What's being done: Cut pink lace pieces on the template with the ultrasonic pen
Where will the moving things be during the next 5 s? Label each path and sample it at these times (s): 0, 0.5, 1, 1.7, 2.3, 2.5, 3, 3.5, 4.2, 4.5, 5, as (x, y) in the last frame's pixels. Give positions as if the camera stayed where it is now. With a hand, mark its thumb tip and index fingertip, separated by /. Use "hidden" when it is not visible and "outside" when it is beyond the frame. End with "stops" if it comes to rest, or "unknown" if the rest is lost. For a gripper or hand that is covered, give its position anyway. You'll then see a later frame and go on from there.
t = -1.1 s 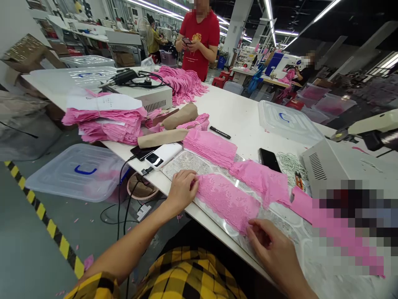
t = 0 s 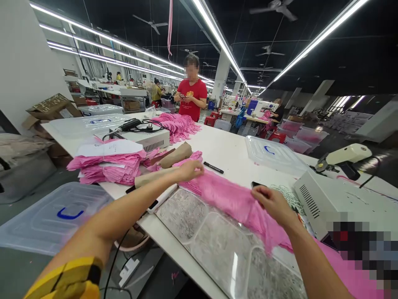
layered pink lace panel: (229, 198) (209, 178) stops
pink lace piece: hidden (267, 212) (256, 213) (230, 229) (226, 246) stops
left hand: (202, 171)/(202, 175) (190, 173)/(188, 176) (235, 204)/(237, 203) (205, 217)/(204, 221) (227, 213)/(227, 215) (228, 213)/(227, 215) (231, 209)/(228, 210) (230, 209)/(227, 210) (229, 208)/(226, 210) stops
right hand: (251, 189)/(255, 198) (230, 192)/(229, 195) (264, 229)/(261, 227) (254, 251)/(250, 254) (240, 212)/(239, 213) (242, 213)/(241, 218) stops

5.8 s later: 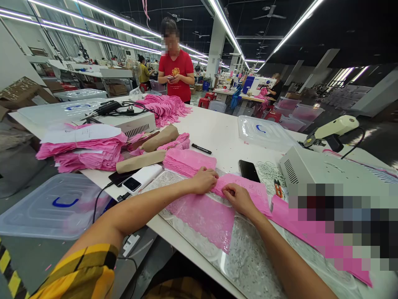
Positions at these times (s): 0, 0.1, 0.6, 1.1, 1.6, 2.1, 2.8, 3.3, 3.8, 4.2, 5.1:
pink lace piece: (249, 189) (249, 189) (249, 189) (249, 189) (248, 189) (250, 189) (254, 193) (304, 211) outside (328, 294) (325, 293)
plain pink fabric piece: hidden hidden hidden hidden hidden hidden (325, 235) (325, 235) (325, 235) (325, 235) (311, 224)
left hand: (215, 185)/(212, 189) (214, 184)/(212, 188) (217, 184)/(216, 187) (219, 185)/(219, 186) (219, 185)/(219, 187) (213, 184)/(214, 186) (238, 207)/(234, 195) (264, 206)/(263, 203) (271, 267)/(279, 263) (267, 276)/(277, 257) (286, 216)/(282, 210)
right hand: (225, 191)/(224, 194) (225, 191)/(224, 194) (218, 186)/(219, 190) (220, 185)/(221, 190) (221, 185)/(223, 191) (224, 181)/(227, 187) (277, 175)/(275, 178) (362, 224)/(354, 224) outside outside (330, 249)/(322, 244)

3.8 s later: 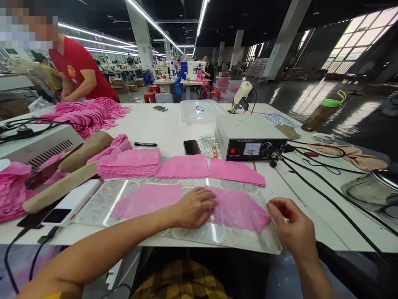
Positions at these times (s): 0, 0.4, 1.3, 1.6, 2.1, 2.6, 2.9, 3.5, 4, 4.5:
pink lace piece: (236, 209) (233, 210) (226, 211) (226, 211) (226, 211) (226, 211) (226, 211) hidden hidden hidden
plain pink fabric piece: (236, 172) (236, 172) (230, 170) (230, 170) (225, 189) (226, 207) (227, 207) (230, 208) (230, 207) (230, 204)
left hand: (210, 215)/(216, 208) (210, 223)/(216, 205) (218, 173)/(217, 170) (218, 169)/(216, 171) (210, 192)/(208, 195) (206, 216)/(203, 220) (208, 216)/(205, 219) (208, 220)/(204, 221) (208, 230)/(207, 221) (211, 214)/(211, 217)
right hand: (266, 205)/(267, 206) (264, 215)/(259, 211) (243, 181)/(242, 180) (239, 180)/(239, 178) (245, 202)/(241, 199) (247, 226)/(240, 225) (246, 224)/(241, 225) (219, 222)/(216, 226) (219, 223)/(217, 226) (221, 219)/(220, 215)

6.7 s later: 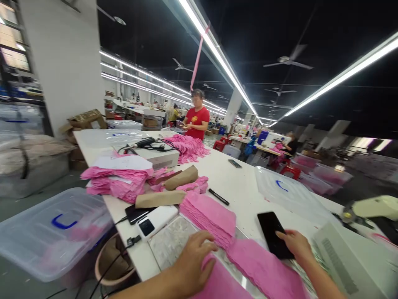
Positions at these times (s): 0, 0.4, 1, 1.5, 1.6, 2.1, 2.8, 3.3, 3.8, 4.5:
plain pink fabric piece: (221, 284) (221, 284) (221, 284) (221, 284) (221, 284) (221, 284) outside outside outside outside
black smartphone: (275, 235) (263, 223) (253, 261) (273, 241) (274, 236) (271, 228) (273, 234) stops
left hand: (209, 261)/(218, 253) (243, 227)/(240, 220) (247, 247)/(243, 263) (218, 267)/(224, 271) (201, 265)/(209, 265) (195, 261)/(204, 258) outside (184, 257)/(195, 243) (193, 270)/(201, 262) (193, 272)/(201, 263)
right hand: (274, 227)/(280, 229) (270, 217)/(272, 214) (261, 255)/(261, 249) (276, 233)/(279, 232) (281, 227)/(281, 230) (274, 217)/(276, 219) outside outside outside outside

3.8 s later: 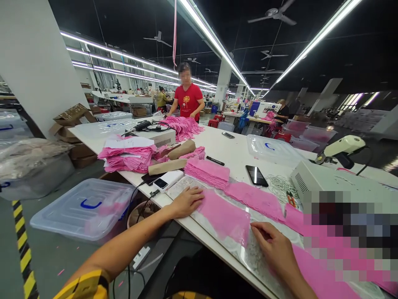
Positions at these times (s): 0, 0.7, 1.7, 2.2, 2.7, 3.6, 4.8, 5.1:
plain pink fabric piece: (320, 274) (320, 274) (320, 274) (320, 274) (320, 274) (320, 274) (311, 250) (309, 260)
plain pink fabric piece: (224, 216) (220, 214) (224, 214) (227, 215) (228, 215) (227, 214) (230, 204) (230, 204)
left hand: (200, 203)/(205, 198) (200, 203)/(205, 199) (199, 207)/(204, 201) (198, 207)/(203, 196) (200, 201)/(202, 203) (200, 202)/(200, 203) (212, 213)/(221, 206) (252, 250)/(265, 247)
right hand: (251, 227)/(248, 226) (241, 214)/(242, 219) (247, 220)/(249, 226) (245, 239)/(244, 237) (248, 236)/(245, 239) (248, 237)/(245, 239) (281, 240)/(273, 234) outside/(344, 288)

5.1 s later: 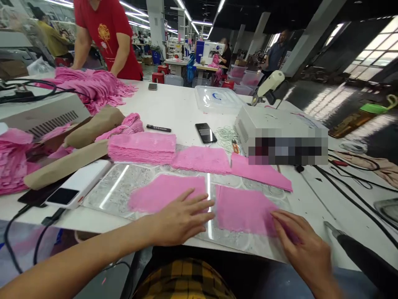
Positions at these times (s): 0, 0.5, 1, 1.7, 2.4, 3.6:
plain pink fabric piece: (247, 211) (268, 209) (264, 208) (261, 208) (270, 208) (270, 208)
black ultrasonic cutting pen: (366, 260) (366, 260) (366, 260) (366, 260) (366, 260) outside
left hand: (201, 229)/(213, 216) (221, 220)/(235, 208) (218, 218)/(232, 211) (220, 217)/(231, 214) (246, 223)/(254, 219) (270, 236)/(281, 233)
right hand: (274, 221)/(268, 215) (305, 234)/(299, 222) (291, 219)/(290, 220) (297, 223)/(296, 231) (322, 250)/(314, 247) outside

